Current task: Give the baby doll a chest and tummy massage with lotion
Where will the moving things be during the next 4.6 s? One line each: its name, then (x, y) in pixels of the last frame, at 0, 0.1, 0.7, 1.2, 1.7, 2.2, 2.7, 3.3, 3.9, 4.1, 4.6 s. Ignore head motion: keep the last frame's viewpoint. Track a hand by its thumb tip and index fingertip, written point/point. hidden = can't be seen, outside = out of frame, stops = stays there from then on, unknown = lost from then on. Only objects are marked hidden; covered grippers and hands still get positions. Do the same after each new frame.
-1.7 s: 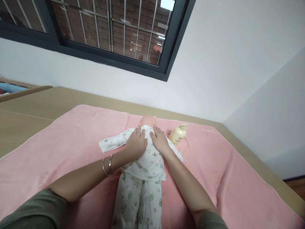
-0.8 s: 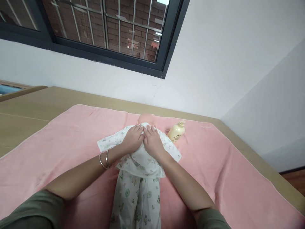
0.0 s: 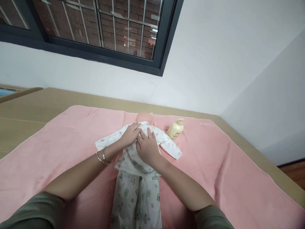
left hand: (138, 127)/(142, 125) (139, 128)/(142, 124) (141, 133)/(138, 125) (142, 135)/(140, 127) (140, 131)/(141, 127) (140, 128)/(140, 126) (140, 129)/(140, 125) (140, 129)/(138, 130) (141, 131)/(140, 129) (142, 133)/(141, 128) (139, 131)/(139, 133)
right hand: (137, 141)/(135, 133) (140, 137)/(136, 132) (148, 130)/(147, 125) (145, 130)/(149, 124) (144, 133)/(147, 127) (142, 136)/(145, 128) (145, 131)/(148, 124) (140, 141)/(142, 129) (145, 133)/(149, 126) (145, 133)/(147, 127) (144, 134)/(147, 128)

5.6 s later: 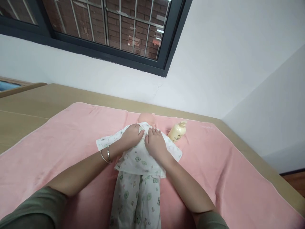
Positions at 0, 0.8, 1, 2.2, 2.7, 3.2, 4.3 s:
left hand: (142, 129)/(141, 129) (144, 133)/(145, 128) (145, 135)/(146, 128) (142, 130)/(141, 120) (143, 131)/(144, 125) (163, 130)/(170, 131) (150, 125)/(161, 130)
right hand: (148, 134)/(150, 127) (148, 131)/(150, 127) (149, 130)/(152, 126) (151, 130)/(153, 118) (149, 133)/(148, 121) (203, 119)/(206, 106) (176, 120)/(175, 121)

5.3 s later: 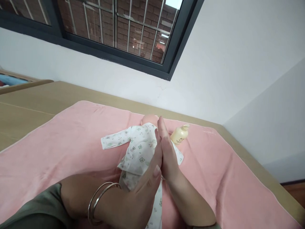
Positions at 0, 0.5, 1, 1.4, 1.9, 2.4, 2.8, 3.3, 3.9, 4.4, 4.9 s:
right hand: (162, 136)/(164, 117) outside/(140, 160) (189, 150)/(200, 120) (154, 132)/(150, 127) (150, 133)/(154, 127) (151, 132)/(155, 127) (150, 132)/(150, 127) (151, 132)/(150, 126) (153, 132)/(154, 128) (151, 137)/(152, 132) (151, 136)/(151, 135)

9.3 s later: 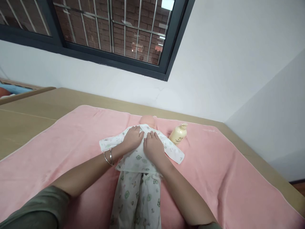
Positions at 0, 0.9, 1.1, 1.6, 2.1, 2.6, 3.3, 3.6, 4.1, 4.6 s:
left hand: (142, 131)/(141, 130) (145, 138)/(144, 132) (145, 135)/(145, 133) (142, 129)/(142, 134) (142, 130)/(142, 133) (141, 130)/(143, 130) (143, 132)/(143, 129) (143, 135)/(145, 131) (141, 131)/(143, 131) (141, 132)/(143, 130)
right hand: (145, 138)/(147, 132) (150, 131)/(151, 130) (150, 132)/(151, 130) (145, 135)/(147, 131) (146, 134)/(147, 130) (146, 134)/(149, 128) (149, 134)/(152, 130) stops

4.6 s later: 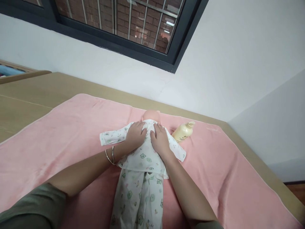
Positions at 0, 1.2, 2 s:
left hand: (144, 128)/(146, 126) (147, 133)/(148, 125) (145, 135)/(148, 126)
right hand: (152, 130)/(153, 123) (153, 129)/(155, 122) (150, 131)/(148, 125)

